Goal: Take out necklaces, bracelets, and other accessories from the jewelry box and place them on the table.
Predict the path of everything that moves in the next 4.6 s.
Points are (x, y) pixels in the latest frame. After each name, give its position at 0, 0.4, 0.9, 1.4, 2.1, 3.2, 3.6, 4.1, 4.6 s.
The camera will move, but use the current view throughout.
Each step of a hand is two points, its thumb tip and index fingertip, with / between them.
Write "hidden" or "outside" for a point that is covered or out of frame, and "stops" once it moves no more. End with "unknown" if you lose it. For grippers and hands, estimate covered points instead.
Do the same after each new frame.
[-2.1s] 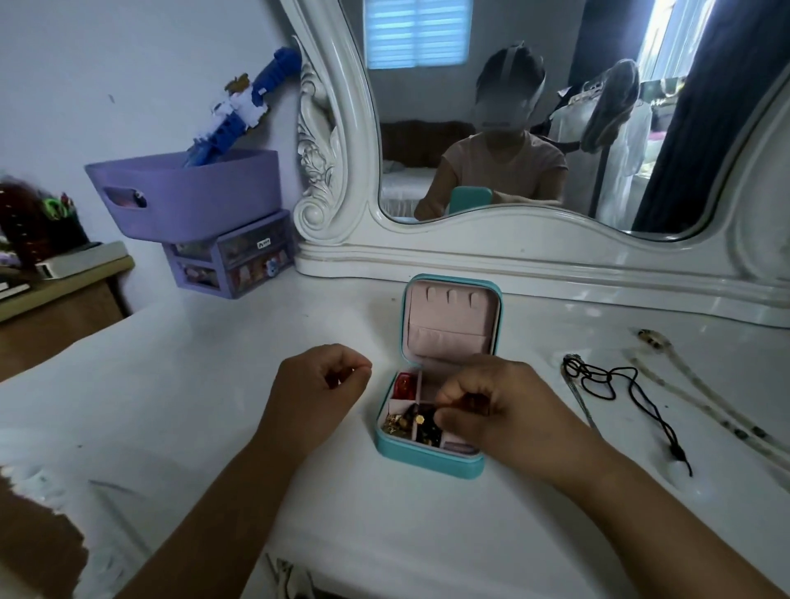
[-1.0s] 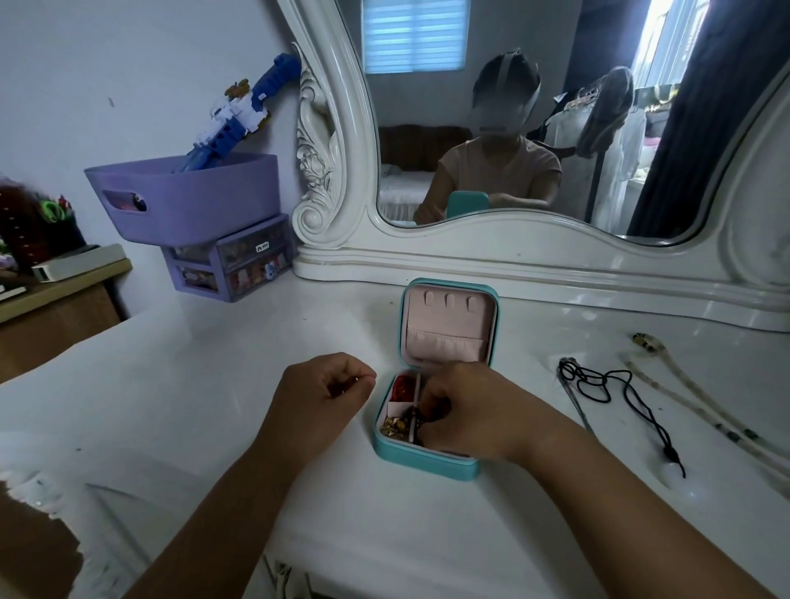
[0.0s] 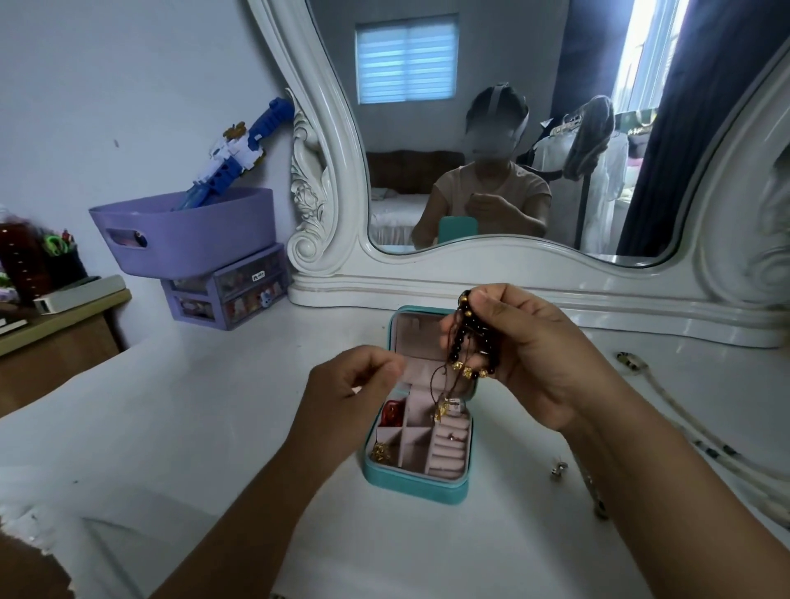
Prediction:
black bead bracelet with gold charms: (473, 340) (546, 337) (610, 401) (696, 416) outside outside outside (768, 440) (768, 440)
thin brown cord bracelet with gold charm: (443, 395) (514, 380) (568, 354) (591, 369) (674, 351) (645, 434) (669, 467) (662, 432) (662, 432)
left hand: (399, 358)/(406, 369) (519, 369)/(535, 368) (568, 316)/(593, 333) (614, 338)/(637, 325) (665, 307)/(677, 322) (646, 361)/(641, 357) (722, 413)/(728, 419) (685, 404)/(688, 409) (520, 376)/(530, 375)
right hand: (466, 295)/(463, 306) (546, 288)/(538, 298) (615, 326)/(593, 345) (648, 364)/(661, 389) (741, 415)/(768, 440) outside outside outside (724, 375)/(720, 357)

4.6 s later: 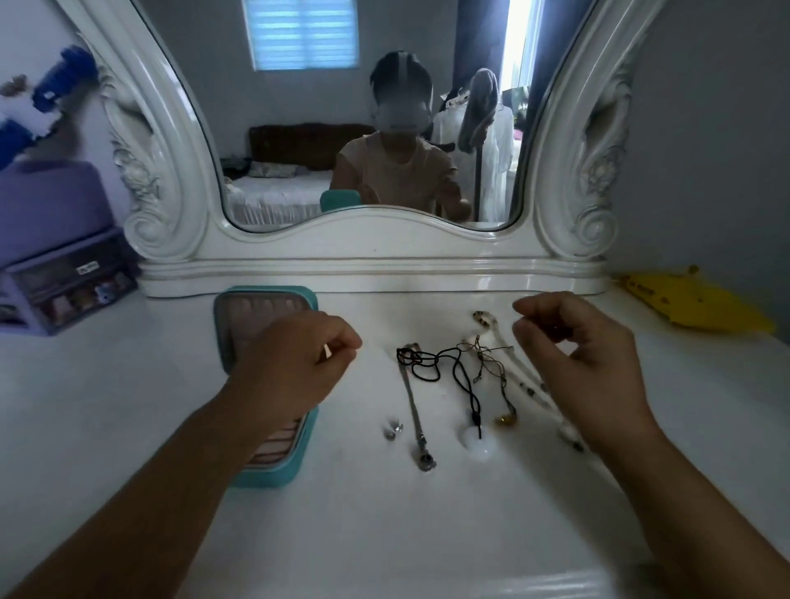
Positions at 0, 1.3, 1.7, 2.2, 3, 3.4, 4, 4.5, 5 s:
red cord with gold pendant: (226, 404) (226, 404) (226, 404) (226, 404) (185, 395) (177, 329) (310, 330) (316, 369) (297, 398)
left hand: (353, 347)/(364, 344) (219, 385)/(226, 388) (224, 389)/(230, 391) (211, 384)/(217, 392) (204, 344)/(201, 367) (234, 254)/(239, 277) (366, 385)/(363, 345) (348, 417)/(356, 414) (350, 428)/(351, 418)
right hand: (516, 323)/(511, 307) (277, 402)/(280, 418) (277, 403)/(290, 402) (370, 392)/(371, 403) (302, 391)/(304, 404) (259, 333)/(262, 277) (351, 314)/(339, 293) (377, 337)/(360, 315) (437, 303)/(416, 287)

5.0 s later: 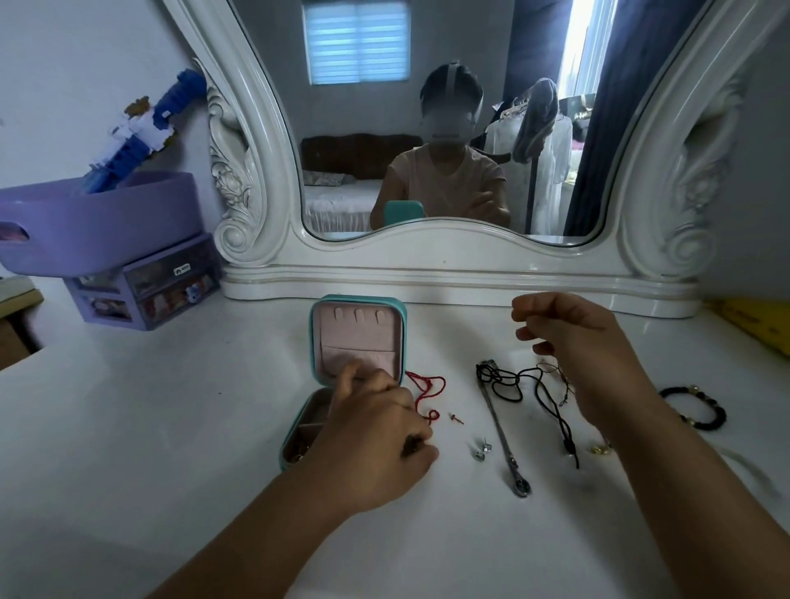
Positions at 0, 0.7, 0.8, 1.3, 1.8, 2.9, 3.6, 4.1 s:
teal jewelry box: (349, 385) (331, 372) (328, 370) (319, 371) stops
small stud earring: (456, 419) (456, 419) (456, 419) (456, 419) (464, 421) (490, 444) hidden hidden
left hand: (446, 446)/(438, 434) (389, 424)/(393, 428) (381, 420)/(384, 422) (447, 388)/(460, 385) (459, 409)/(475, 410) (511, 465)/(505, 432) (508, 428)/(509, 430) (511, 428)/(520, 431)
right hand: (530, 322)/(512, 305) (589, 355)/(582, 351) (583, 359)/(575, 356) (601, 370)/(593, 366) (598, 376)/(586, 375) (571, 399)/(560, 395) (555, 405)/(572, 420) (540, 424)/(545, 435)

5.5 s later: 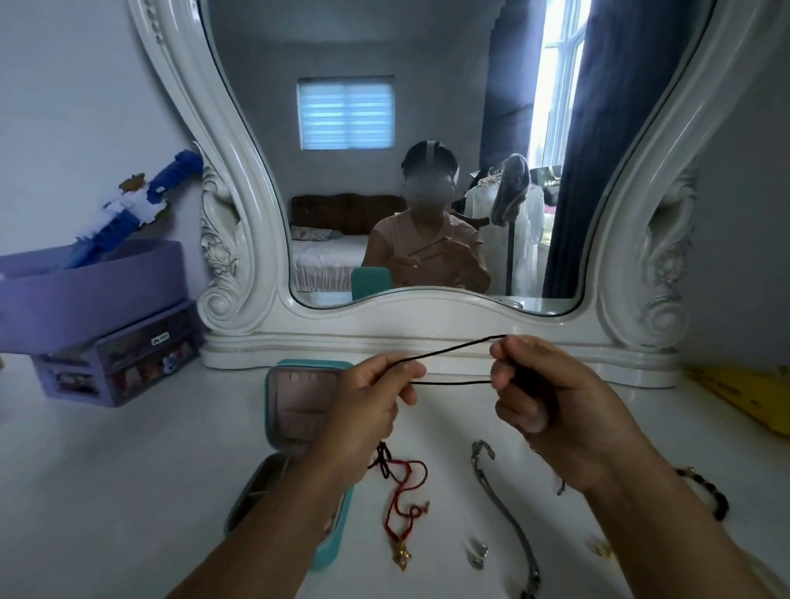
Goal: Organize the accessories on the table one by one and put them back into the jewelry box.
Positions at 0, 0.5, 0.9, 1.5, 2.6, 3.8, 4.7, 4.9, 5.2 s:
black cord necklace with white pendant: (447, 371) (432, 403) (429, 453) (436, 446) (429, 450) (441, 462) (438, 436) (439, 434) (441, 418)
left hand: (416, 361)/(426, 369) (336, 336)/(348, 329) (439, 409)/(458, 411) (457, 440)/(436, 364) (417, 398)/(455, 407) (444, 457)/(487, 430) (441, 417)/(472, 402) (446, 420)/(476, 406) (429, 406)/(425, 430)
right hand: (504, 348)/(488, 357) (520, 379)/(511, 385) (442, 411)/(439, 436) (458, 419)/(434, 428) (476, 415)/(470, 434) (451, 476)/(409, 417) (431, 450)/(418, 434) (445, 448)/(432, 421) (473, 419)/(467, 387)

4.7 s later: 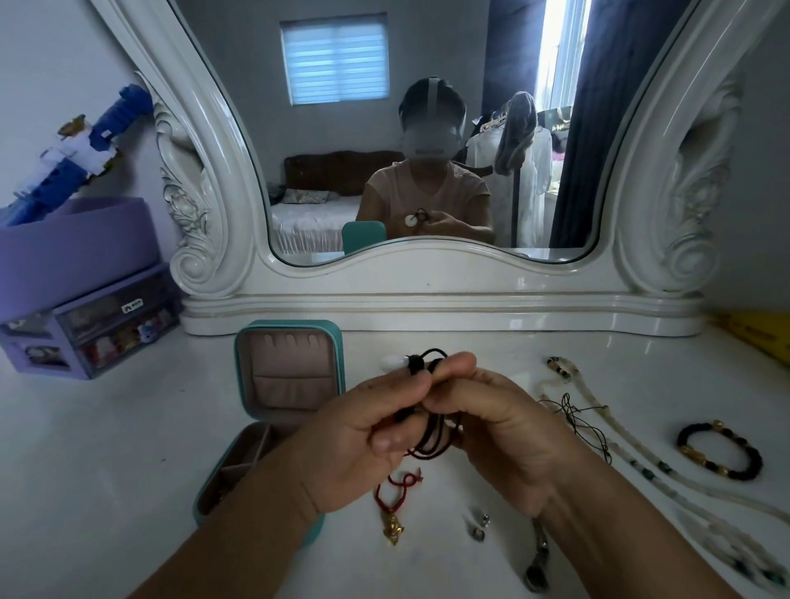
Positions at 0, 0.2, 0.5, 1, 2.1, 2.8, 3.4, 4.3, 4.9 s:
black cord necklace with white pendant: (428, 401) (430, 399) (432, 380) (416, 397) (282, 404) (261, 385) (255, 369) (246, 396) (244, 378)
left hand: (431, 379)/(470, 360) (436, 382)/(473, 365) (419, 366)/(414, 394) (435, 378)/(436, 350) (295, 362)/(300, 387) (262, 348)/(265, 365) (245, 335)/(220, 375) (257, 386)/(199, 437) (238, 395)/(240, 390)
right hand: (421, 418)/(406, 399) (437, 414)/(422, 384) (470, 380)/(463, 343) (426, 392)/(412, 364) (300, 375)/(282, 384) (281, 349)/(268, 362) (272, 343)/(275, 362) (284, 383)/(278, 378) (306, 412)/(298, 397)

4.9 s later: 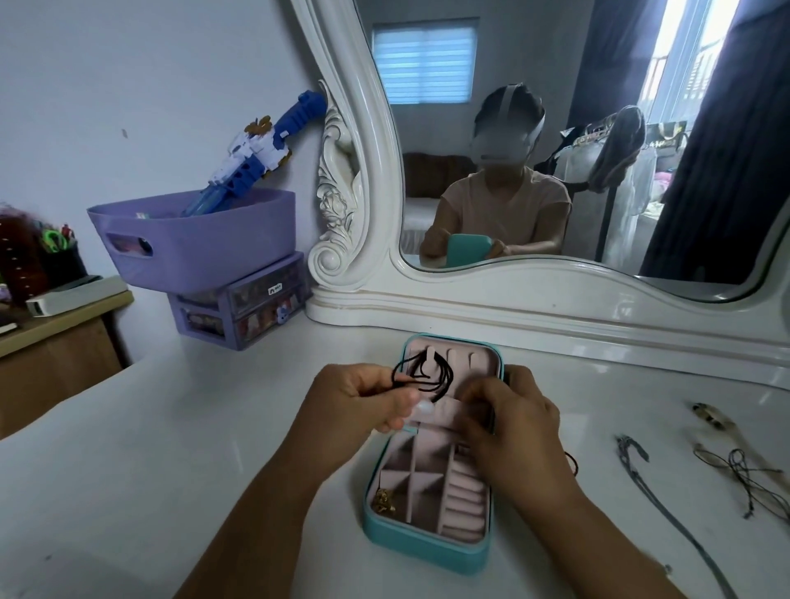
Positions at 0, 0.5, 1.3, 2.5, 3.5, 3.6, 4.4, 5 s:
black cord necklace with white pendant: (425, 379) (425, 374) (437, 390) (430, 396) (438, 394) stops
silver chain necklace with pendant: (667, 511) (667, 511) (667, 511) (667, 511) (667, 511) (667, 511) (659, 458) (674, 459)
left hand: (413, 394)/(423, 391) (423, 379)/(433, 377) (470, 412)/(454, 372) (446, 405)/(443, 374) outside outside (666, 370)/(664, 388) (687, 337)/(690, 376)
right hand: (462, 419)/(456, 404) (448, 417)/(438, 398) (458, 409)/(430, 392) (488, 370)/(483, 357) outside outside (703, 418)/(701, 418) (701, 401)/(694, 412)

